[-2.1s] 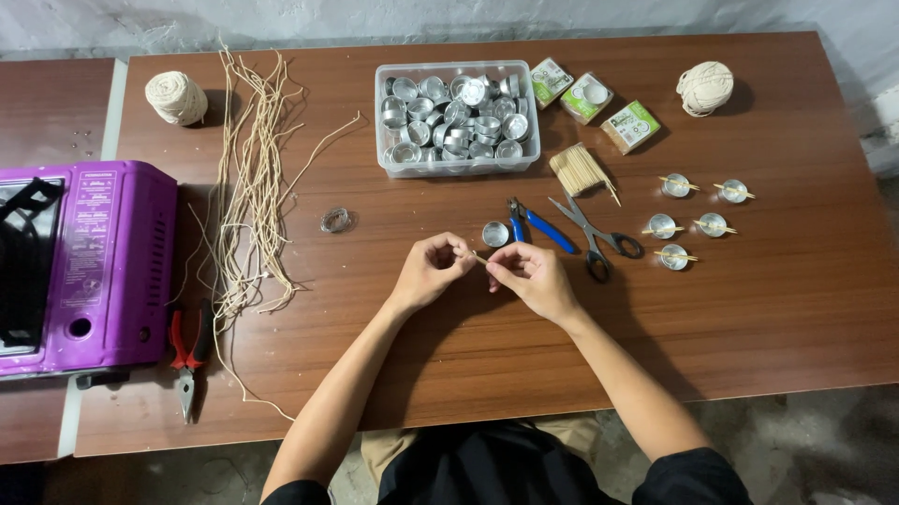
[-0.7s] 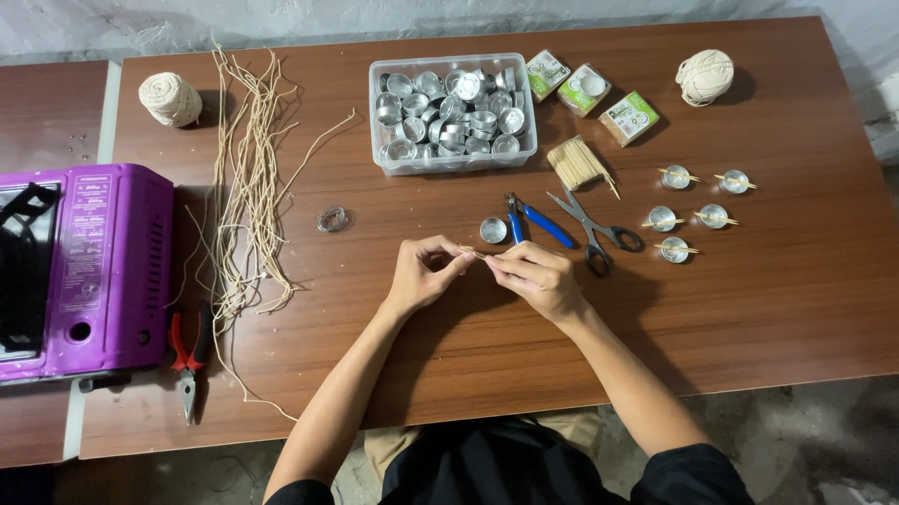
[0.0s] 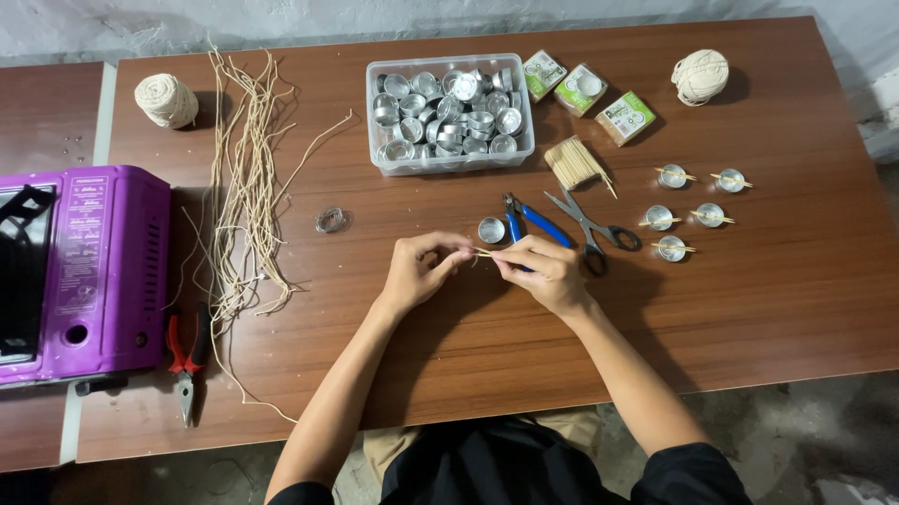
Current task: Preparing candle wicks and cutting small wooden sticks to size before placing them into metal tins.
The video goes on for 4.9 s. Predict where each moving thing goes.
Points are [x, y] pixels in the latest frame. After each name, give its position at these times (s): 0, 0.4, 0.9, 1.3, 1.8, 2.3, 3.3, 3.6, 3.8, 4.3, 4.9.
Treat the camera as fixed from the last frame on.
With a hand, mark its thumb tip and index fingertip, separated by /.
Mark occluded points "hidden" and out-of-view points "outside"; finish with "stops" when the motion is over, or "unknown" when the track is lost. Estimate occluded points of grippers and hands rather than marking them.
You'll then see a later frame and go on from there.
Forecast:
pair of thin wooden sticks: [483, 252] [480, 254] [486, 253] [518, 232] [509, 237] [483, 246] [481, 245] [484, 249] [485, 251] stops
short piece of wick: hidden hidden [493, 265] [493, 265] [477, 241] [469, 244] [477, 234] [476, 237] [481, 242] [481, 248] hidden
left hand: [476, 255]/[477, 245] [471, 256]/[472, 248] [477, 258]/[476, 250] [482, 262]/[484, 251] [471, 248]/[467, 242] [464, 240]/[462, 243] [478, 243]/[474, 243] [483, 253]/[475, 235] [481, 253]/[479, 240] [483, 255]/[480, 245] [488, 259]/[487, 252]
right hand: [497, 255]/[493, 258] [492, 257]/[488, 257] [495, 256]/[490, 251] [528, 234]/[527, 232] [517, 245]/[514, 238] [491, 255]/[490, 249] [486, 255]/[487, 247] [488, 257]/[490, 246] [488, 260]/[489, 249] [492, 263]/[491, 256] [489, 261]/[484, 256]

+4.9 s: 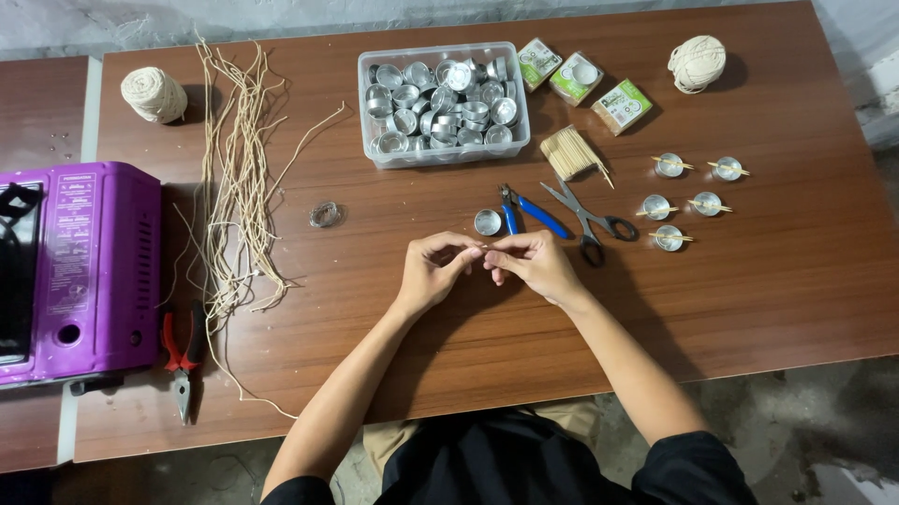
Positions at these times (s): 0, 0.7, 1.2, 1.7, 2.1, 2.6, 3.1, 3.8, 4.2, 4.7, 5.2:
left hand: [484, 252]/[483, 245] [476, 245]/[483, 240] [476, 245]/[484, 237] [476, 246]/[482, 238] [479, 246]/[484, 239] [476, 246]/[475, 242] [476, 248]/[475, 242] [468, 256]/[464, 257] [471, 257]/[469, 256] [477, 249]/[474, 251] [477, 249]/[477, 254]

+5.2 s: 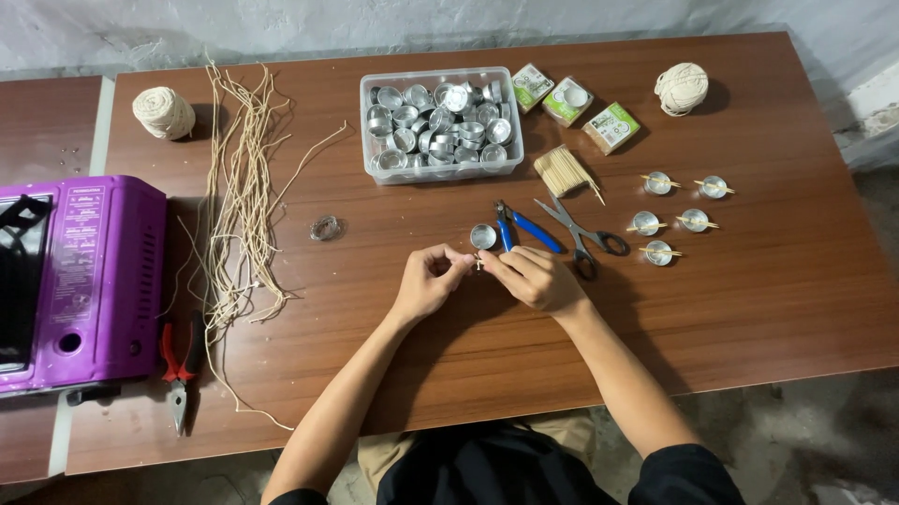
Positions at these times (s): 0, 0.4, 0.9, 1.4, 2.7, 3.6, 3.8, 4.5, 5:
pair of thin wooden sticks: [479, 261] [479, 262] [482, 265] [479, 260] [480, 264] [482, 259] [482, 256] [512, 248] [519, 252]
left hand: [473, 261]/[472, 267] [475, 263]/[474, 268] [481, 266]/[479, 265] [475, 260]/[473, 262] [478, 268]/[479, 262] [477, 264]/[476, 261] [477, 262]/[477, 259] [502, 248]/[503, 248] [513, 258]/[519, 256]
right hand: [486, 263]/[478, 254] [485, 263]/[485, 262] [486, 264]/[484, 263] [487, 259]/[481, 254] [487, 262]/[480, 262] [489, 260]/[480, 251] [492, 259]/[481, 256] [520, 246]/[520, 242] [522, 249]/[519, 244]

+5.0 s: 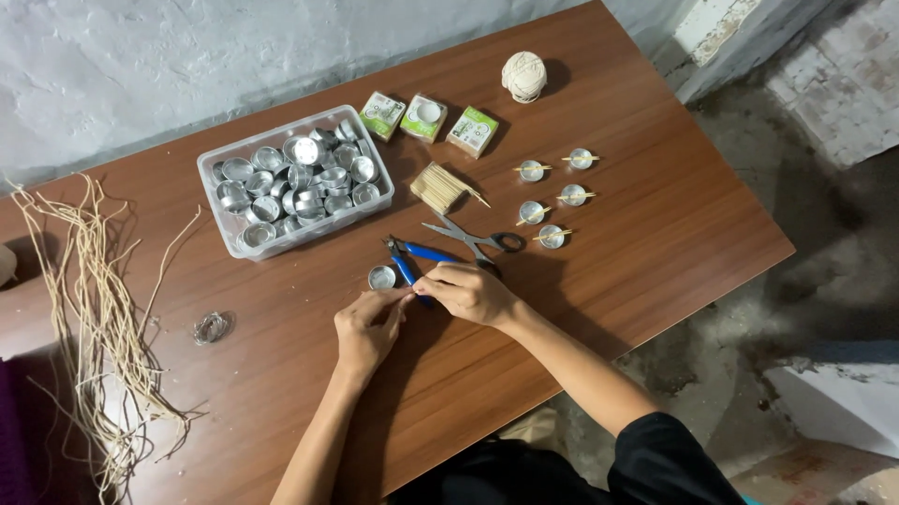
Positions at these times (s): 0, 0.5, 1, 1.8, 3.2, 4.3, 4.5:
left hand: [411, 297]/[415, 294] [411, 294]/[413, 293] [409, 291]/[412, 289] [403, 295]/[404, 295] [399, 297]/[398, 296] stops

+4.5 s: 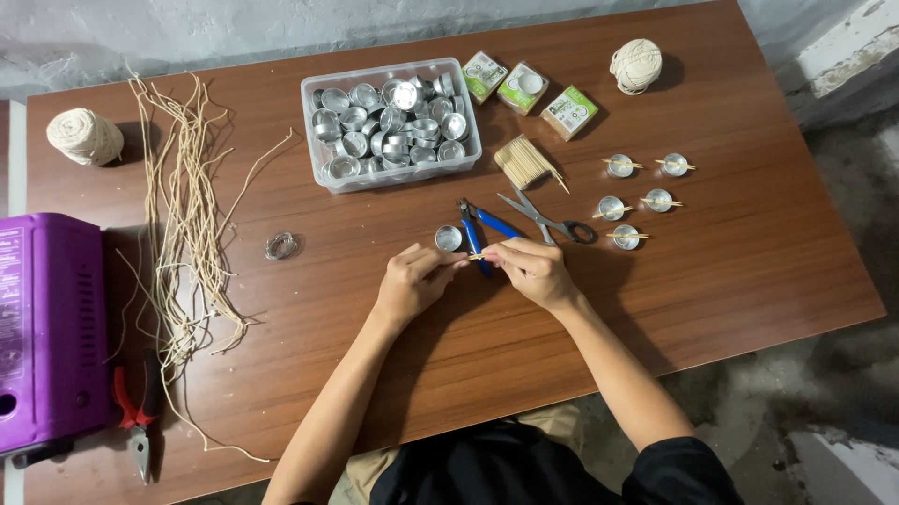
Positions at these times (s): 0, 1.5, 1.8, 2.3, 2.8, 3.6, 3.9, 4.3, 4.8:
pair of thin wooden sticks: [478, 257] [472, 263] [469, 263] [440, 286] [448, 278] [457, 258] [458, 251] stops
short piece of wick: [480, 257] hidden hidden [442, 284] [451, 276] [456, 257] stops
left hand: [461, 263]/[464, 257] [461, 271]/[460, 265] [458, 272]/[456, 267] [274, 243]/[253, 226] [366, 256]/[353, 244] [426, 253]/[427, 249] [444, 265]/[443, 256] [430, 254]/[431, 240] [431, 256]/[432, 249]
right hand: [484, 252]/[478, 251] [480, 264]/[477, 262] [479, 262]/[476, 259] [447, 278]/[449, 281] [455, 273]/[455, 273] [466, 256]/[465, 254] stops

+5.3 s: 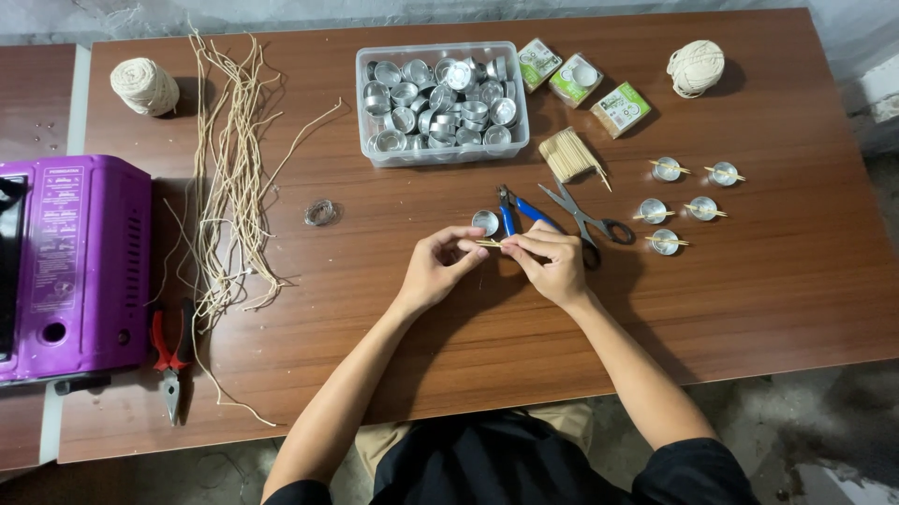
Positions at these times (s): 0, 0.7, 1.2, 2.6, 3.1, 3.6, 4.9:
left hand: [487, 254]/[485, 231] [485, 250]/[486, 241] [482, 253]/[483, 243] [484, 252]/[481, 242] [494, 264]/[491, 253] [492, 264]/[491, 256] [488, 262]/[488, 260]

